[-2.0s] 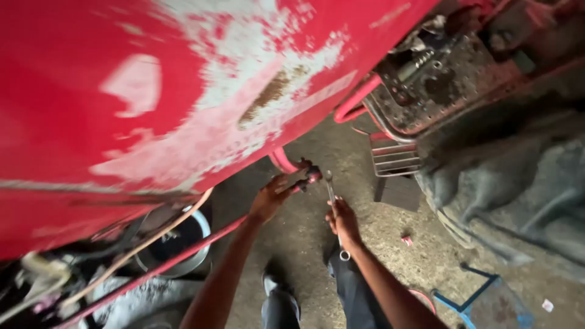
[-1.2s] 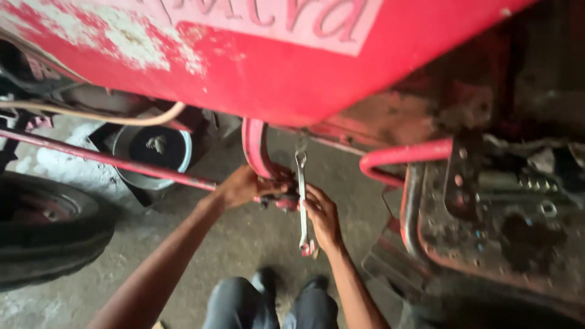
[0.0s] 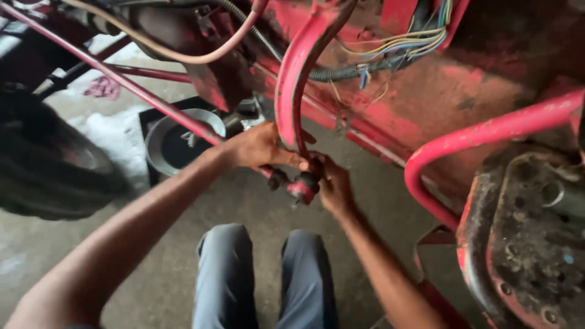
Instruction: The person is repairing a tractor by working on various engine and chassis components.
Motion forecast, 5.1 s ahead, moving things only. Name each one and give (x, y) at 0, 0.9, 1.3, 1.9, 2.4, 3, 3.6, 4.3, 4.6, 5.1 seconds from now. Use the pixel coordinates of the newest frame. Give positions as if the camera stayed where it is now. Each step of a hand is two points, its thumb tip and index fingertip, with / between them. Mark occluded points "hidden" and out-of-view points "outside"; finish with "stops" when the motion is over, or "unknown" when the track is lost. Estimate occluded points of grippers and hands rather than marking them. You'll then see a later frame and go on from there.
silver combination wrench: hidden hidden (331, 173) (334, 177) (337, 180) (340, 176) (342, 173) (343, 163) (343, 158) (345, 169)
left hand: (306, 174)/(308, 166) (307, 175)/(289, 161) (306, 174)/(297, 166) (307, 171)/(307, 147) (305, 166)/(288, 158) (283, 139)/(273, 122) (304, 147)/(282, 122) (299, 194)/(286, 115) (300, 185)/(288, 120) (310, 152)/(296, 133)
right hand: (321, 174)/(316, 158) (324, 159)/(317, 150) (323, 177)/(312, 171) (312, 164)/(306, 154) (322, 161)/(314, 156) (313, 162)/(307, 154) (321, 167)/(310, 164) (318, 158)/(311, 146) (330, 164)/(321, 152) (313, 157)/(309, 143)

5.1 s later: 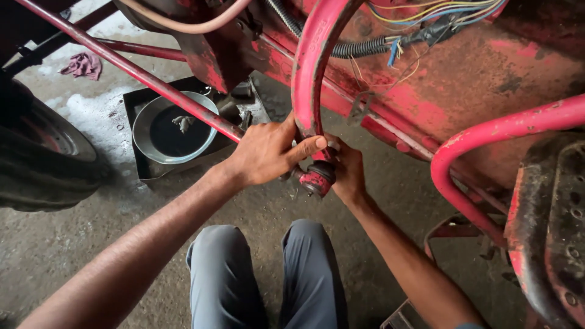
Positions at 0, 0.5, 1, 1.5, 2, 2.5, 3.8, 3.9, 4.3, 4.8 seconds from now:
silver combination wrench: (357, 163) (360, 176) (354, 165) (349, 154) (352, 162) (355, 171) (349, 175) (349, 175) (349, 173) (343, 162)
left hand: (322, 143)/(304, 122) (320, 142)/(301, 123) (321, 143)/(299, 127) (320, 142)/(300, 127) (323, 143)/(303, 122) (322, 143)/(302, 131) (323, 147)/(299, 135) (321, 147)/(299, 134) (321, 143)/(300, 130) (322, 146)/(298, 135)
right hand: (321, 149)/(317, 134) (342, 155)/(344, 157) (321, 153)/(319, 134) (346, 155)/(333, 147) (323, 157)/(319, 144) (343, 154)/(338, 147) (322, 163)/(317, 149) (333, 167)/(323, 146) (339, 156)/(335, 145) (342, 163)/(334, 154)

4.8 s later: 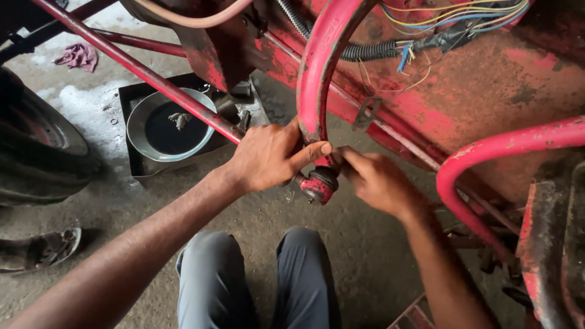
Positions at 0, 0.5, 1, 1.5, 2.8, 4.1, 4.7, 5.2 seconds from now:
silver combination wrench: (346, 166) (347, 161) (348, 156) hidden (349, 164) (350, 159) (359, 168) (367, 175)
right hand: (345, 168)/(337, 158) (334, 160)/(324, 143) (351, 161)/(345, 154) (326, 155)/(325, 133) (344, 164)/(334, 153) (354, 165)/(342, 153) (333, 160)/(329, 144) (352, 155)/(352, 158)

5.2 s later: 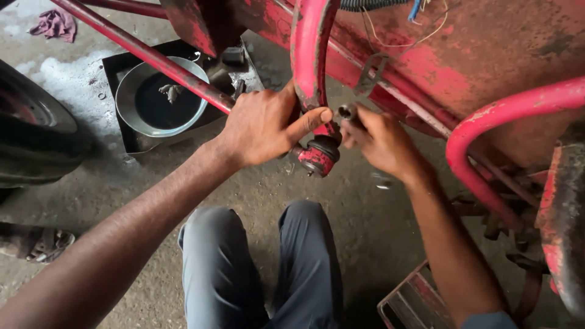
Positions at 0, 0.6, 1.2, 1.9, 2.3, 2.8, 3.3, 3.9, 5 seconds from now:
silver combination wrench: (363, 144) (345, 136) (345, 143) (345, 149) (342, 148) (337, 147) (341, 130) hidden hidden
right hand: (347, 124)/(348, 127) (341, 133)/(334, 120) (328, 129)/(321, 110) (339, 133)/(339, 130) (329, 130)/(322, 117) (341, 130)/(340, 124) (346, 131)/(340, 120) (323, 124)/(314, 108) (313, 130)/(319, 106)

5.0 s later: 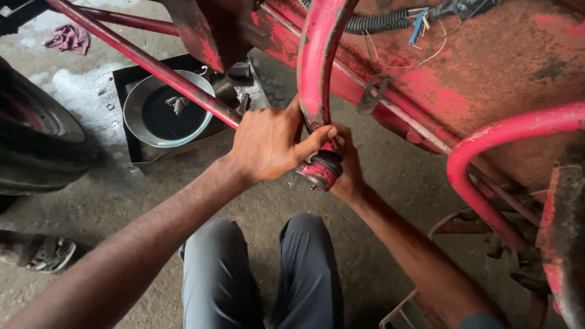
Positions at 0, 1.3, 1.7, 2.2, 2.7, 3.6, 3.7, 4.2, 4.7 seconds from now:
silver combination wrench: hidden hidden hidden hidden (344, 168) (346, 161) (347, 161) (348, 156) hidden
right hand: (318, 149)/(324, 127) (333, 137)/(315, 136) (337, 140)/(315, 142) (327, 159)/(325, 152) (342, 153)/(333, 148) (316, 156)/(315, 147) (312, 162)/(314, 150) (337, 167)/(333, 161) (325, 143)/(314, 132)

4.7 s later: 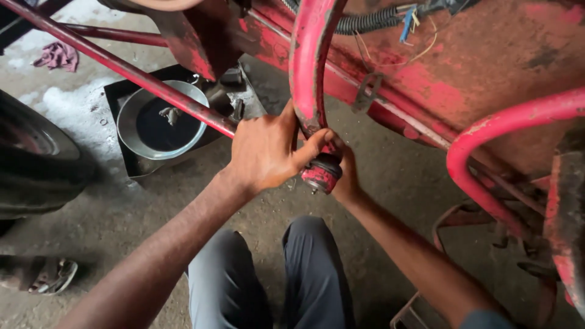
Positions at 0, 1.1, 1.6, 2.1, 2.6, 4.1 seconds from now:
left hand: (328, 136)/(301, 112) (317, 138)/(296, 112) (322, 138)/(295, 113) (326, 143)/(299, 119) (327, 143)/(302, 117) (299, 164)/(318, 159)
right hand: (323, 144)/(311, 133) (309, 166)/(317, 139) (315, 162)/(311, 142) (318, 149)/(310, 147) (328, 133)/(304, 124) (330, 166)/(321, 164)

